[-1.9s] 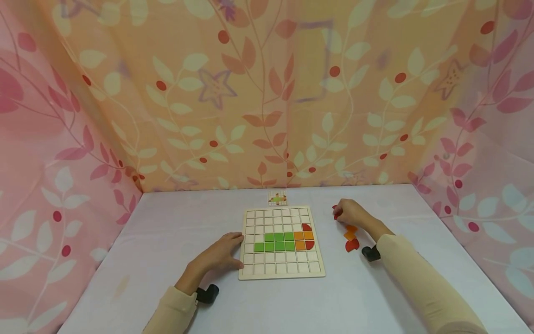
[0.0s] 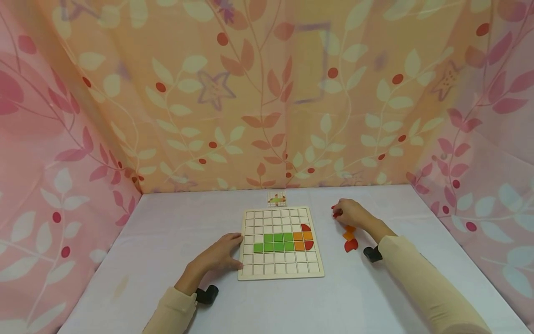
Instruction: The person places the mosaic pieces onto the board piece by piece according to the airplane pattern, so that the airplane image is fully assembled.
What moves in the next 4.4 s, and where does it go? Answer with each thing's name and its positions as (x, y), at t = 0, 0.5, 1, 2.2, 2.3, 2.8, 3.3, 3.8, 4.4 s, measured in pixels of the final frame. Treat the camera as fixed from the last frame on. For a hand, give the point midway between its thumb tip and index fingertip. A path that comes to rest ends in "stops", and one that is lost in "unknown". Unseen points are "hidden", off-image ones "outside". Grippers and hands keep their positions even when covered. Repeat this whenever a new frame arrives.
red quarter-circle tile: (336, 214) (330, 210) (320, 207) (286, 211) (281, 213) (263, 225) (257, 236) stops
right hand: (334, 219) (327, 213) (317, 211) (282, 215) (277, 217) (259, 229) (255, 241) stops

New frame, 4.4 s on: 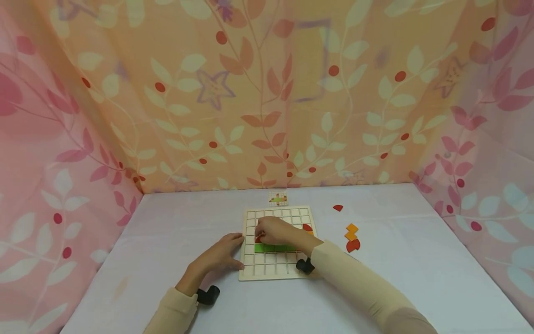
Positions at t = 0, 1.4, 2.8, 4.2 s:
red quarter-circle tile: (350, 247) hidden (350, 249) (337, 242)
right hand: (257, 241) (334, 243) (349, 254) (335, 247)

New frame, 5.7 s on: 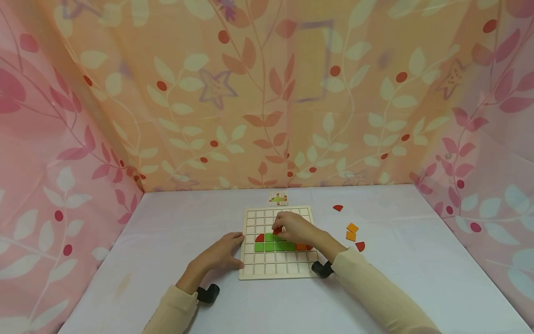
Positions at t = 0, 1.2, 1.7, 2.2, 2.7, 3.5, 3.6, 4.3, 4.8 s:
red quarter-circle tile: (277, 230) (251, 242) (249, 248) stops
right hand: (274, 235) (246, 248) (247, 252) (246, 253) (249, 247) (279, 225) (284, 225) (327, 220) (346, 220)

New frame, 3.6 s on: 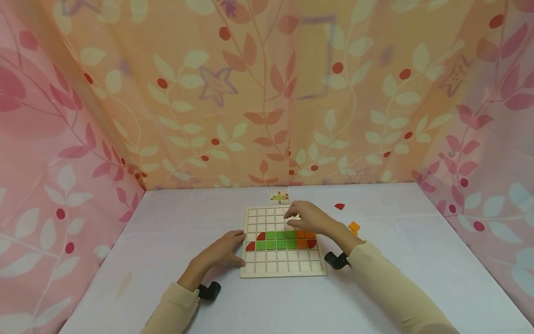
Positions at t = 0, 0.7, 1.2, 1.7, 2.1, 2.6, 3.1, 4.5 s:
orange square tile: (355, 226) (355, 226) (355, 226) (355, 226) (354, 226) (354, 226) (354, 226) (310, 216)
right hand: (285, 223) (328, 218) (348, 219) (351, 227) (352, 228) (352, 228) (351, 228) (305, 219)

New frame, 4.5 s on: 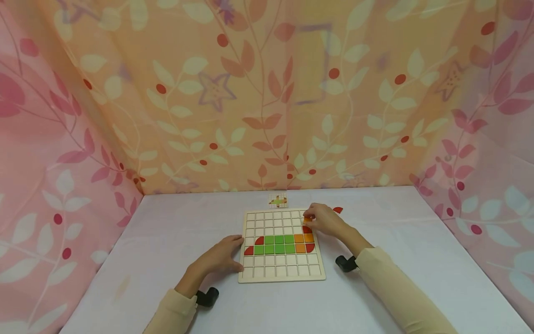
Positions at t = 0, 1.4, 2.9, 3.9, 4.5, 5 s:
orange square tile: (308, 220) (279, 228) stops
right hand: (303, 222) (274, 232) (328, 226) (355, 240) (357, 253) (357, 253)

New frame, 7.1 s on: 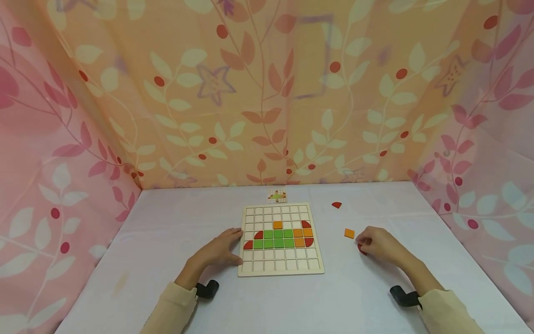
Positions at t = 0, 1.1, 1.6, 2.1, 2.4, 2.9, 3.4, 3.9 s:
red quarter-circle tile: (362, 249) (360, 248) (360, 247) (349, 234) (339, 227) (325, 215) (306, 211) (288, 211)
right hand: (359, 248) (356, 253) (358, 252) (347, 238) (337, 229) (323, 219) (303, 214) (285, 215)

